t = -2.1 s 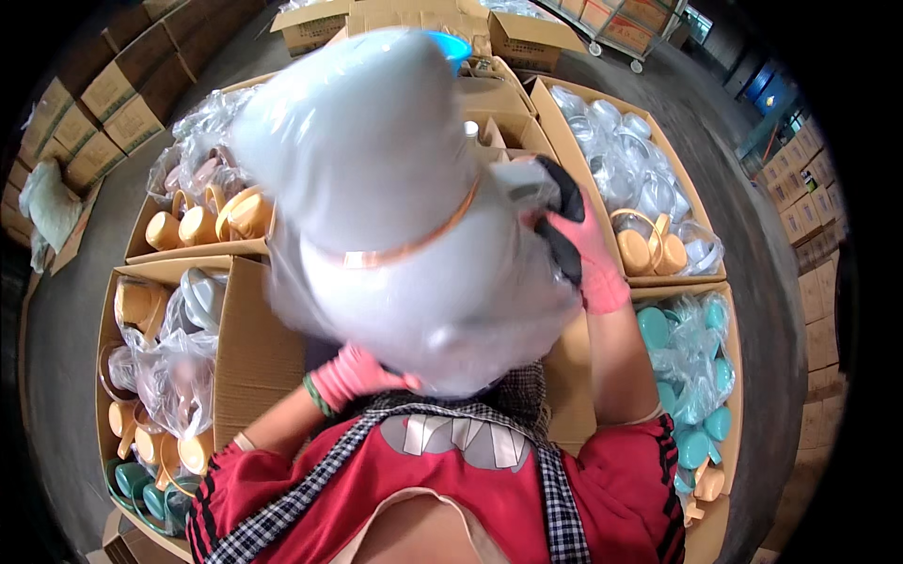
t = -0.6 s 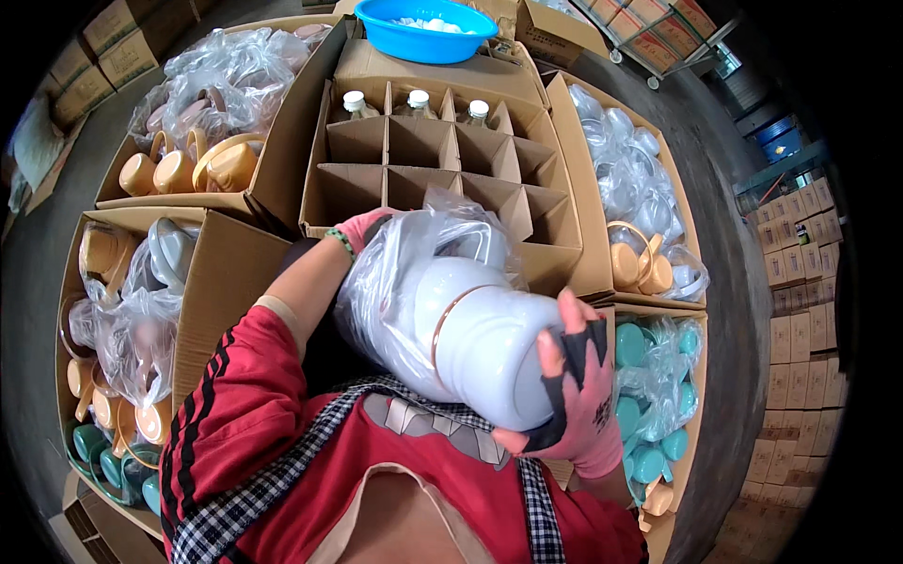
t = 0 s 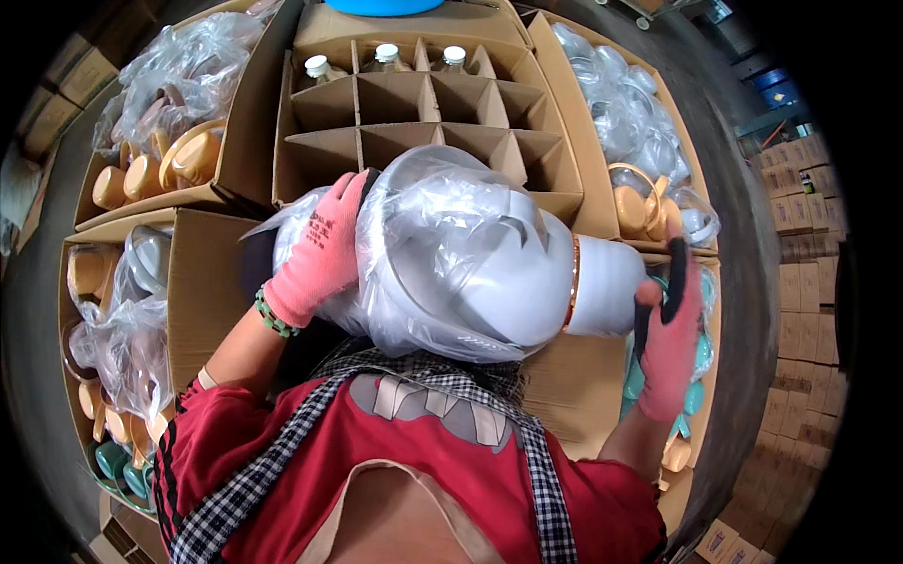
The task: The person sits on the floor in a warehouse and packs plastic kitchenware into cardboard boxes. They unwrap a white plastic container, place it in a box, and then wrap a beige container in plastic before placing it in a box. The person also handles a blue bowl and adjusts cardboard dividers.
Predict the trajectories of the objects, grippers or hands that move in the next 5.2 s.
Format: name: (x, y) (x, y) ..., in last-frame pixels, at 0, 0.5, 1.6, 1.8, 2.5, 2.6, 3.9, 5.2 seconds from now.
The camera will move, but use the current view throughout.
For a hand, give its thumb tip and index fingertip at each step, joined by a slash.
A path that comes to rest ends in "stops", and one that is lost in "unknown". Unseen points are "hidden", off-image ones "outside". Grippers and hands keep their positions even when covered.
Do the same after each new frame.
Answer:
light gray thermos jug: (473, 271) (470, 235) (389, 237) (397, 239) (385, 244) (400, 234) (409, 235) (396, 236)
round gray thermos base cap: hidden hidden (374, 154) (387, 158) (374, 162) (395, 154) (408, 144) (286, 88)
clear plastic bag: (409, 261) (395, 234) (333, 282) stops
left hand: (388, 235)/(378, 173) (293, 270)/(291, 259) (325, 119)/(351, 128) (335, 125)/(357, 130) (327, 127)/(339, 123) (356, 144)/(356, 133) (379, 150)/(355, 118) (287, 109)/(284, 96)
right hand: (618, 286)/(648, 238) (585, 206)/(601, 146) (414, 353)/(416, 327) (493, 186)/(457, 175) (448, 139)/(444, 126) (464, 129)/(453, 127) (458, 121)/(442, 138) (495, 87)/(488, 100)

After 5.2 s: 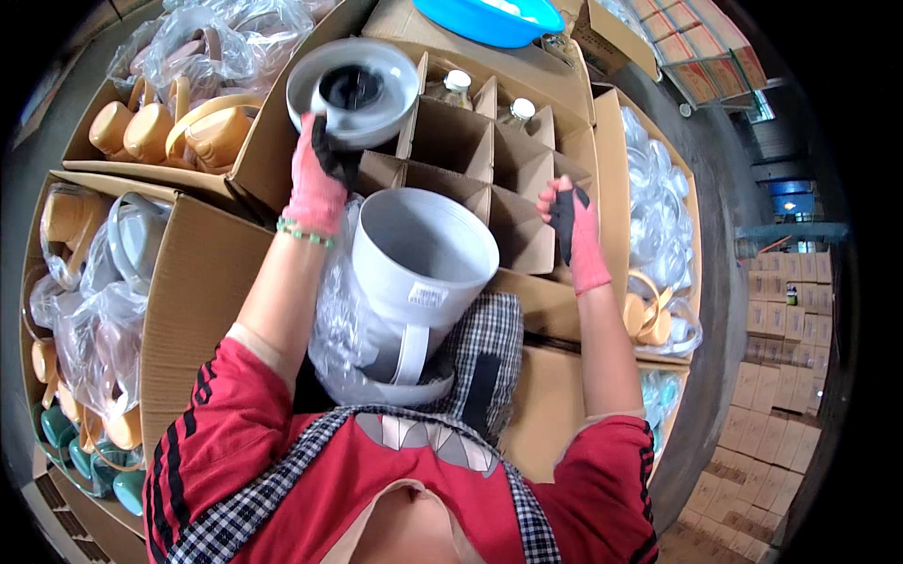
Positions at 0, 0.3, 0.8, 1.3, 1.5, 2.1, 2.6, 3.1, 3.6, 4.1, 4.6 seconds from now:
round gray thermos base cap: (353, 92) (405, 109) (401, 109) (265, 143) (250, 135) (269, 145) (272, 221) (281, 153) (436, 205) stops
silver glass thermos liner: (519, 117) (519, 117) (519, 122) (585, 89) (572, 85) (445, 162) (416, 235) (424, 239) hidden hidden hidden
left hand: (345, 118)/(346, 101) (361, 119)/(370, 119) (352, 122)/(361, 121) (303, 108)/(335, 101) (310, 95)/(359, 89) (278, 128)/(305, 106) (332, 213)/(352, 184) (223, 138)/(242, 111) (401, 233)/(389, 159) (404, 238)/(385, 188) (402, 244)/(386, 191)
right hand: (566, 176)/(550, 182) (526, 115)/(539, 117) (505, 123)/(529, 107) (656, 118)/(677, 116) (675, 214)/(668, 203) (510, 181)/(477, 161) (442, 264)/(430, 217) (454, 178)/(442, 170) (523, 172)/(469, 167) (508, 166)/(454, 178) (504, 175)/(461, 181)

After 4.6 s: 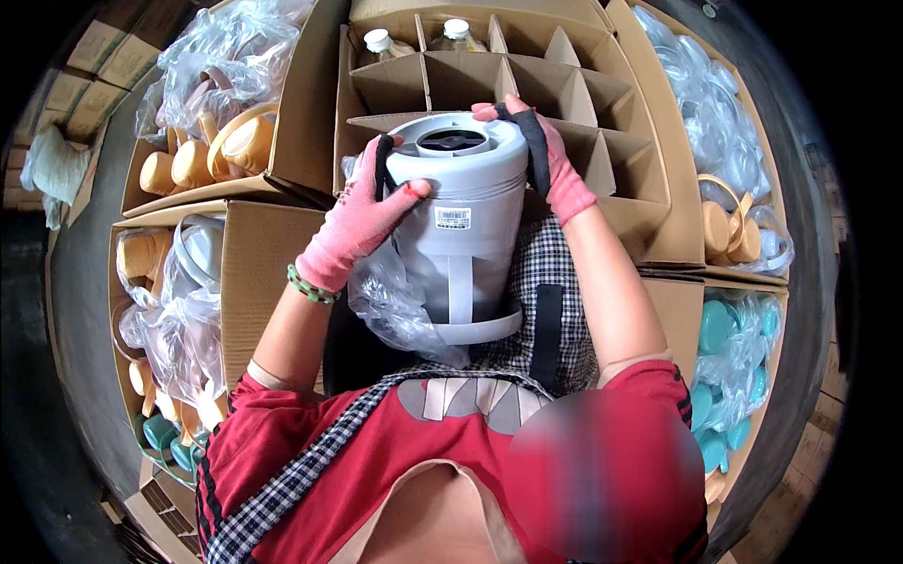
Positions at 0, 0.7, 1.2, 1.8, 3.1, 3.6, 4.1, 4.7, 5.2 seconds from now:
light gray thermos jug: (454, 243) (460, 242) (457, 245) (472, 241) (457, 240) (450, 258) (445, 266) (456, 258) (455, 262)
round gray thermos base cap: (454, 148) (461, 147) (460, 155) (486, 152) (465, 149) (473, 160) (504, 209) (521, 187) (516, 197)
left hand: (424, 184)/(401, 143) (442, 175)/(413, 135) (407, 132)/(415, 122) (422, 132)/(423, 117) (418, 128)/(416, 137) (439, 157)/(428, 164) (419, 145)/(453, 160) (421, 133)/(455, 164) (424, 137)/(448, 162)
right hand: (513, 94)/(478, 115) (523, 127)/(494, 119) (520, 110)/(486, 117) (543, 101)/(509, 119) (525, 109)/(499, 121) (504, 124)/(476, 125) (504, 229)/(499, 207) (503, 200)/(511, 174) (516, 202)/(502, 192)

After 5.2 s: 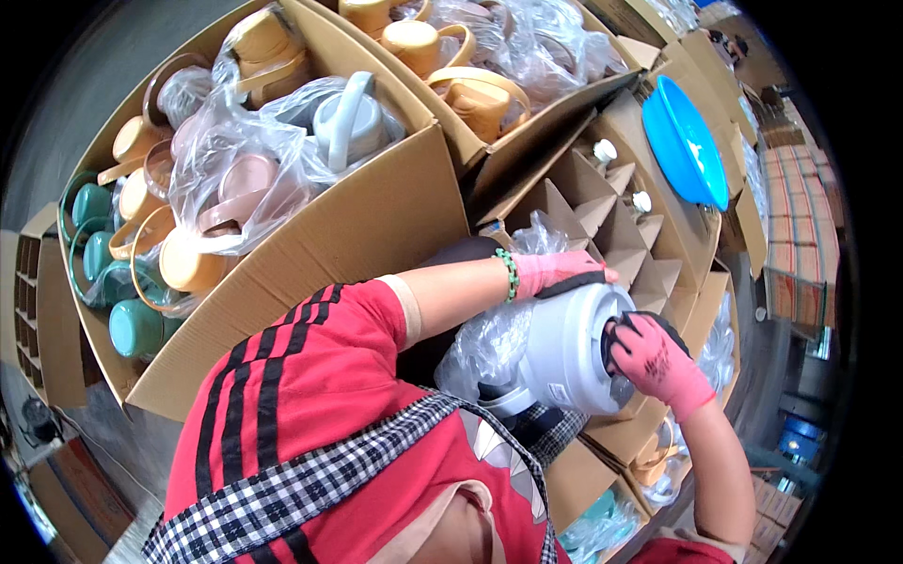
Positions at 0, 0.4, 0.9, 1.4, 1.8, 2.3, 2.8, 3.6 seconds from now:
light gray thermos jug: (543, 352) (534, 335) (554, 358) (569, 380) (552, 352) (572, 354) stops
round gray thermos base cap: (600, 347) (586, 326) (596, 326) (644, 357) (597, 297) (611, 299) (627, 302) (627, 302)
clear plastic bag: (487, 345) (487, 345) (498, 326) outside (732, 177) (641, 316) (601, 270) (664, 207)
left hand: (616, 277)/(593, 291) (603, 254)/(600, 279) (557, 296)/(553, 246) unknown
right hand: (619, 363)/(618, 351) (619, 362)/(627, 364) (509, 401)/(502, 398) (541, 428)/(537, 425) (541, 404)/(536, 396) (644, 383)/(654, 340) (651, 363)/(658, 344) (641, 318)/(646, 310)

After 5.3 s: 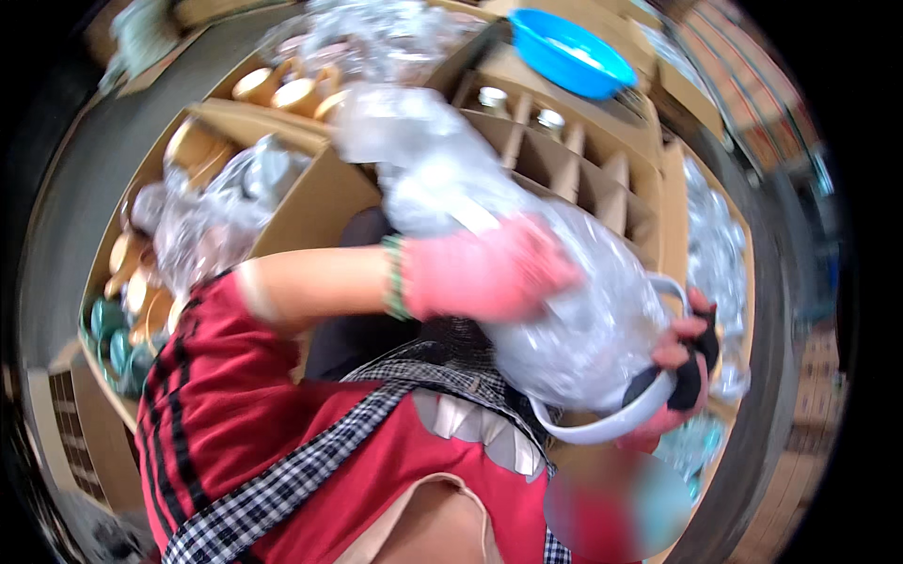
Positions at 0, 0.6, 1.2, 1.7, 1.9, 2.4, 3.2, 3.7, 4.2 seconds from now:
light gray thermos jug: (557, 303) (432, 67) (184, 155) (215, 153) (240, 184) (217, 172) stops
clear plastic bag: (487, 233) (401, 123) (192, 194) (231, 186) (240, 210) (214, 202) (217, 195) (208, 195) (208, 195)
beige thermos jug: (198, 151) (198, 151) (198, 151) (198, 151) (198, 151) (198, 151) (198, 151) (195, 156) (160, 162)
clear plastic bag: hidden hidden hidden hidden (155, 179) (155, 179) (155, 179) (170, 170) (158, 160)
left hand: (533, 312)/(547, 286) (350, 47)/(321, 12) (170, 185)/(154, 173) (204, 187)/(205, 197) (233, 228)/(233, 217) (185, 193)/(179, 163) (195, 175)/(184, 171) (189, 204)/(180, 185) (142, 150)/(135, 144)
right hand: (668, 354)/(664, 363) (594, 137)/(545, 110) (207, 142)/(217, 141) (218, 169)/(239, 142) (255, 194)/(273, 160) (295, 233)/(287, 212) (297, 238)/(288, 217) (297, 235)/(291, 216) (293, 240)/(283, 218)

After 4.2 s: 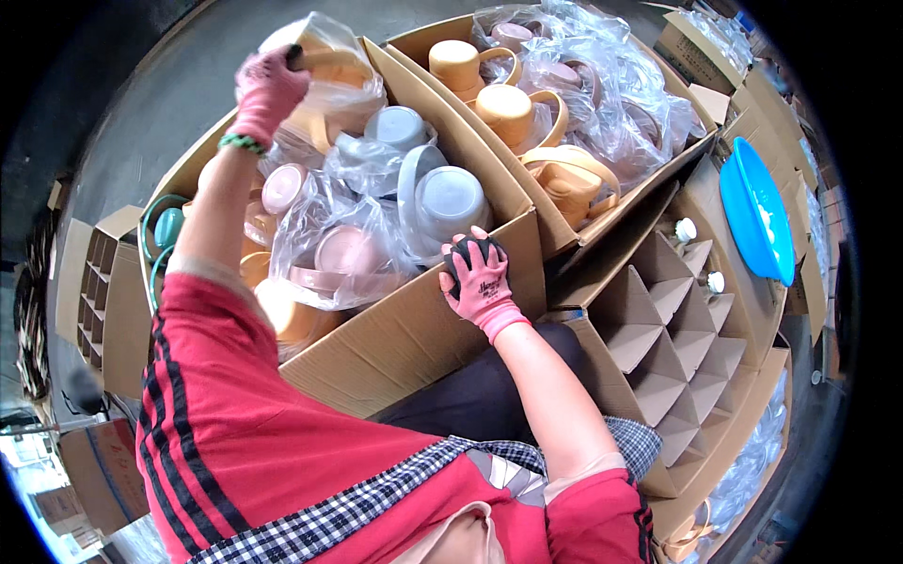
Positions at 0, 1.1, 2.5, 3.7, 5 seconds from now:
beige thermos jug: (322, 87) (637, 447) (630, 495) (671, 471) (634, 411)
clear plastic bag: (325, 92) (643, 497) (546, 455) (609, 456) (546, 464)
left hand: (306, 67)/(300, 54) (725, 498)/(761, 484) (532, 474)/(562, 455) (534, 423)/(554, 415) (703, 282)/(701, 286)
right hand: (445, 277)/(447, 248) (558, 486)/(642, 451) outside/(766, 498) (629, 528)/(642, 501) (575, 486)/(584, 474)

